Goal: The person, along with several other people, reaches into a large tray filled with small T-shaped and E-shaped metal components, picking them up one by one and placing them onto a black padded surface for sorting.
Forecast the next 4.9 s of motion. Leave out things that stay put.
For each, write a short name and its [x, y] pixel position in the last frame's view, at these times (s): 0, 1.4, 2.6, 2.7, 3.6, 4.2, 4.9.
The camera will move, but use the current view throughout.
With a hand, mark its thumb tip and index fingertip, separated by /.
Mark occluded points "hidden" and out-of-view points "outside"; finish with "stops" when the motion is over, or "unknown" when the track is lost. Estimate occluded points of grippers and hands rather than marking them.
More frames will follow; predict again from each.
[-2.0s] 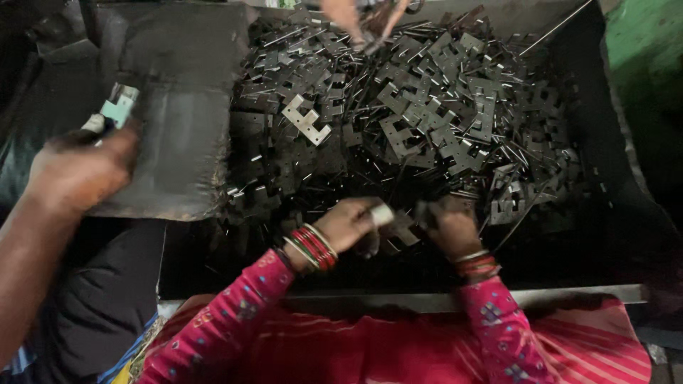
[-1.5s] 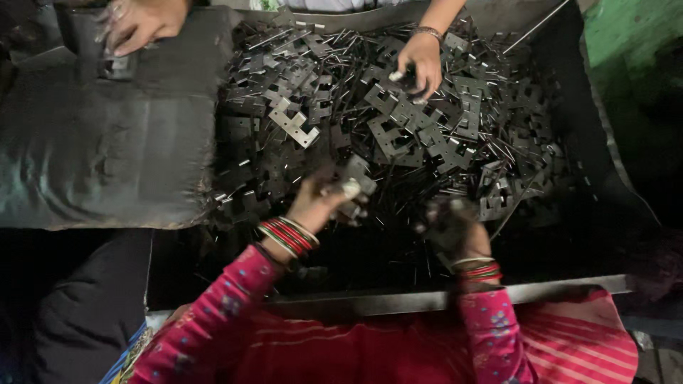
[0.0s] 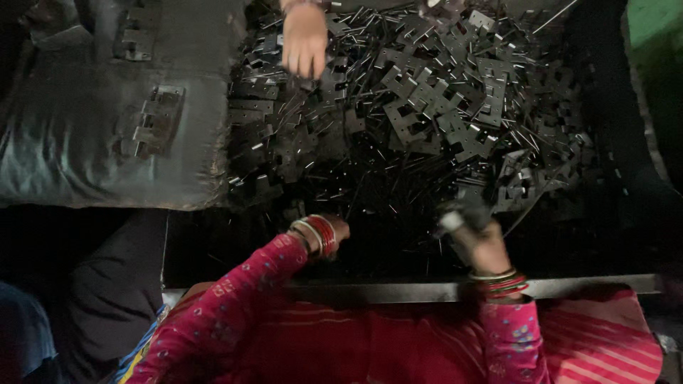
notched metal hinge plate: [464, 219] [262, 124] [110, 125] stops
notched metal hinge plate: hidden hidden hidden hidden [342, 162] [352, 177] [159, 123]
left hand: [334, 244]/[336, 241] [274, 142]/[263, 118] [346, 233]/[344, 230] [357, 225]/[347, 214] [357, 167]/[333, 142] [344, 192]/[339, 181] [314, 167]/[312, 171]
right hand: [451, 224]/[448, 207] [445, 212]/[467, 212] [417, 232]/[419, 214] [398, 259]/[397, 242] [449, 222]/[441, 209] [403, 217]/[402, 202] [470, 206]/[471, 196]

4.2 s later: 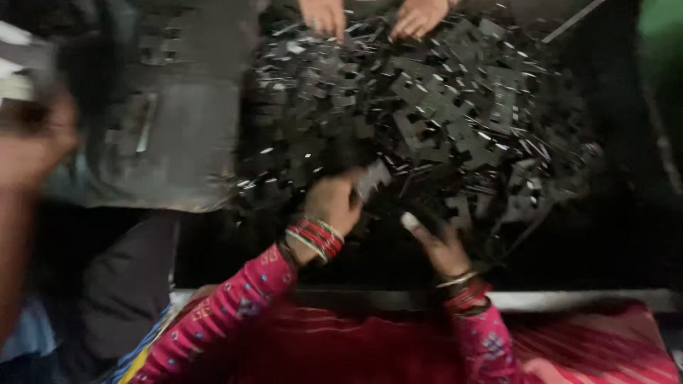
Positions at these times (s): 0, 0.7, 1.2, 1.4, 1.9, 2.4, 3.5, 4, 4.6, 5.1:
notched metal hinge plate: [368, 181] [185, 121] [185, 121] [185, 121] [185, 121] [185, 121] [185, 121] hidden hidden hidden
notched metal hinge plate: hidden [478, 212] [404, 225] [387, 224] [423, 221] [359, 164] [120, 99] [134, 108] [152, 121] [152, 121]
notched metal hinge plate: hidden hidden hidden hidden hidden hidden [477, 248] [466, 243] [382, 229] [446, 234]
notched metal hinge plate: hidden hidden hidden hidden hidden hidden hidden hidden [364, 187] [387, 203]
left hand: [360, 195]/[355, 184] [331, 169]/[329, 173] [359, 224]/[369, 210] [353, 221]/[362, 210] [418, 235]/[411, 209] [353, 184]/[352, 163] [136, 100]/[117, 92] [360, 251]/[362, 243] [364, 191]/[361, 178] [386, 209]/[382, 187]
right hand: [418, 223]/[417, 208] [487, 216]/[488, 206] [389, 239]/[400, 220] [375, 237]/[384, 222] [444, 215]/[431, 212] [462, 260]/[477, 241] [507, 238]/[504, 231] [466, 232]/[460, 225] [391, 240]/[393, 238] [445, 223]/[437, 222]

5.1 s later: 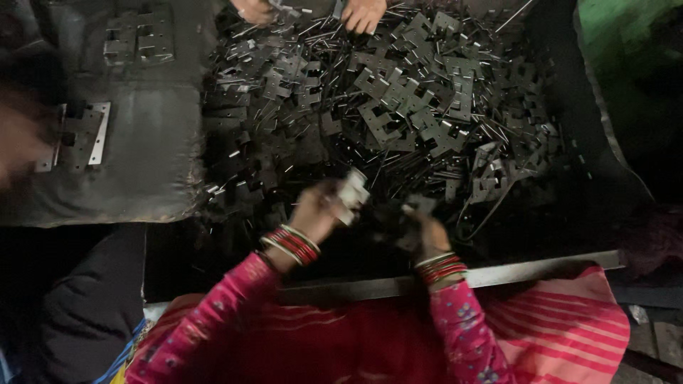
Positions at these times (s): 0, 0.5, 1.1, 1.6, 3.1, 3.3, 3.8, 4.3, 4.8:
notched metal hinge plate: [350, 195] [246, 145] [115, 139] [115, 139] hidden hidden hidden hidden hidden
notched metal hinge plate: hidden hidden [431, 223] [429, 224] [288, 155] [151, 132] [92, 148] stops
left hand: [349, 202]/[343, 180] [256, 162]/[247, 157] [288, 188]/[284, 189] [310, 214]/[308, 213] [294, 178]/[288, 165] [190, 143]/[184, 124] [260, 181]/[251, 178] [311, 236]/[307, 232] [307, 183]/[310, 176]
right hand: [408, 208]/[401, 208] [410, 243]/[427, 224] [428, 224]/[438, 218] [460, 205]/[425, 208] [448, 189]/[473, 193] [463, 193]/[489, 193] [473, 190]/[471, 186] [458, 212]/[448, 199] [330, 266]/[319, 256]

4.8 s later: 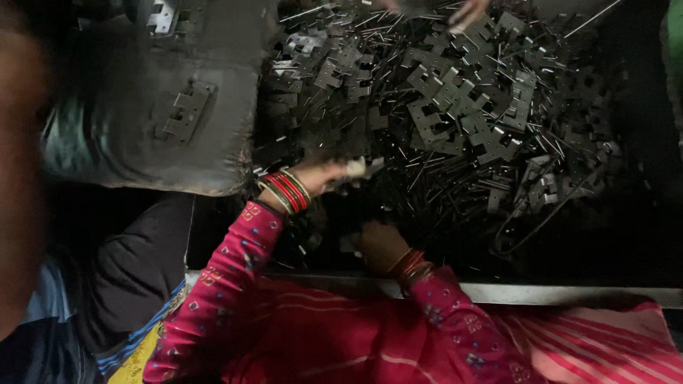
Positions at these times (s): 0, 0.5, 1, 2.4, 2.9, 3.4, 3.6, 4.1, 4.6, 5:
notched metal hinge plate: [361, 171] [380, 162] [383, 184] [148, 109] [148, 109] [148, 109] hidden hidden hidden hidden
notched metal hinge plate: hidden hidden hidden hidden [341, 143] [390, 180] [382, 167] [201, 91] [198, 103] [198, 103]
notched metal hinge plate: hidden hidden hidden hidden [454, 198] [323, 160] [273, 146] [156, 113] stops
notched metal hinge plate: hidden hidden hidden hidden hidden hidden hidden hidden [492, 216] [369, 237]
left hand: [358, 173]/[360, 167] [371, 175]/[367, 153] [375, 189]/[375, 174] [346, 200]/[342, 166] [334, 136]/[346, 124] [381, 193]/[383, 175] [371, 178]/[375, 159] [218, 95]/[200, 69] [343, 225]/[342, 223] [349, 181]/[351, 173]
right hand: [364, 258]/[355, 247] [458, 213]/[446, 206] [428, 206]/[434, 191] [377, 229]/[385, 212] [474, 182]/[461, 175] [425, 177]/[431, 175] [453, 155]/[465, 156] [469, 170]/[475, 163] [516, 199]/[508, 178] [369, 247]/[367, 235]

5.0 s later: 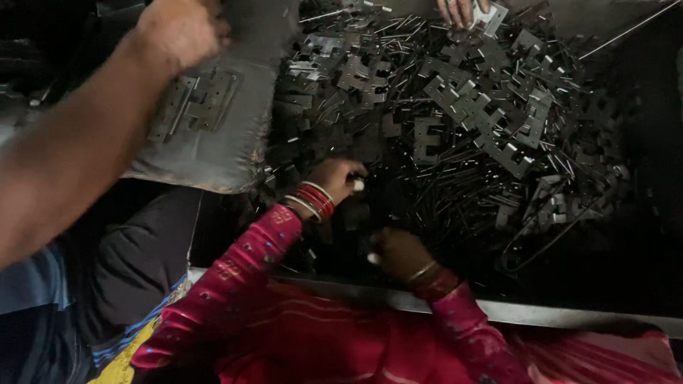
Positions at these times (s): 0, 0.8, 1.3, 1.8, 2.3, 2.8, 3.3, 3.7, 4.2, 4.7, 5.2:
notched metal hinge plate: [376, 243] [460, 227] [316, 166] [173, 106] [173, 106] [173, 106] [173, 106] [173, 106] hidden hidden hidden
notched metal hinge plate: hidden [391, 160] [397, 186] [220, 76] [218, 95] [218, 95] [218, 95] [218, 95] hidden hidden hidden
notched metal hinge plate: hidden hidden hidden hidden [508, 218] [424, 182] [458, 204] [382, 178] [280, 144] [170, 107] [170, 107]
notched metal hinge plate: hidden hidden hidden hidden hidden hidden [414, 178] [407, 174] [345, 116] [215, 94] [215, 94]
left hand: [358, 185]/[361, 177] [383, 167]/[383, 150] [386, 193]/[390, 175] [235, 92]/[226, 74] [376, 182]/[384, 165] [374, 187]/[377, 178] [415, 190]/[405, 173] [395, 186]/[401, 172] [332, 146]/[332, 126] [294, 119]/[284, 109] [335, 187]/[334, 186]
right hand: [374, 252]/[373, 240] [475, 215]/[464, 205] [423, 177]/[430, 160] [461, 170]/[470, 162] [550, 201]/[518, 184] [415, 186]/[424, 180] [462, 189]/[451, 184] [482, 174]/[504, 163] [523, 166]/[531, 160] [512, 192]/[534, 181] [477, 184]/[478, 171]

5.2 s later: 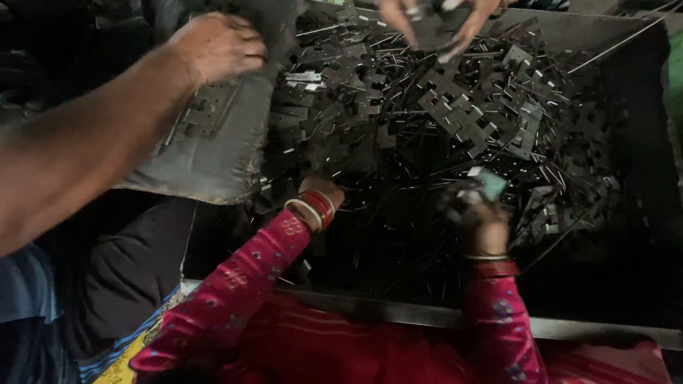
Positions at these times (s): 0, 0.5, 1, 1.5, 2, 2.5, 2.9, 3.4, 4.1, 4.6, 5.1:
notched metal hinge plate: hidden [371, 183] [391, 190] [350, 163] [358, 175] [370, 174] [408, 198] [192, 102] [190, 122] stops
bent metal rod: [533, 261] [533, 261] [533, 261] [533, 261] [533, 261] [533, 261] [533, 261] [518, 270] [500, 283] [355, 201] hidden
left hand: [329, 198]/[328, 197] [359, 186]/[368, 176] [377, 188]/[379, 180] [341, 161]/[340, 149] [354, 172]/[354, 161] [368, 168]/[366, 162] [396, 215]/[389, 202] [205, 114]/[186, 99] [338, 171]/[332, 150] [352, 195]/[342, 194] [261, 157]/[255, 154]
right hand: [469, 196]/[469, 183] [404, 213]/[412, 208] [399, 214]/[408, 208] [402, 210]/[415, 202] [397, 213]/[404, 208] [475, 200]/[458, 194] [432, 220]/[425, 206] [526, 244]/[564, 250] [509, 235]/[503, 227] [374, 241]/[385, 212] [311, 180]/[306, 160]

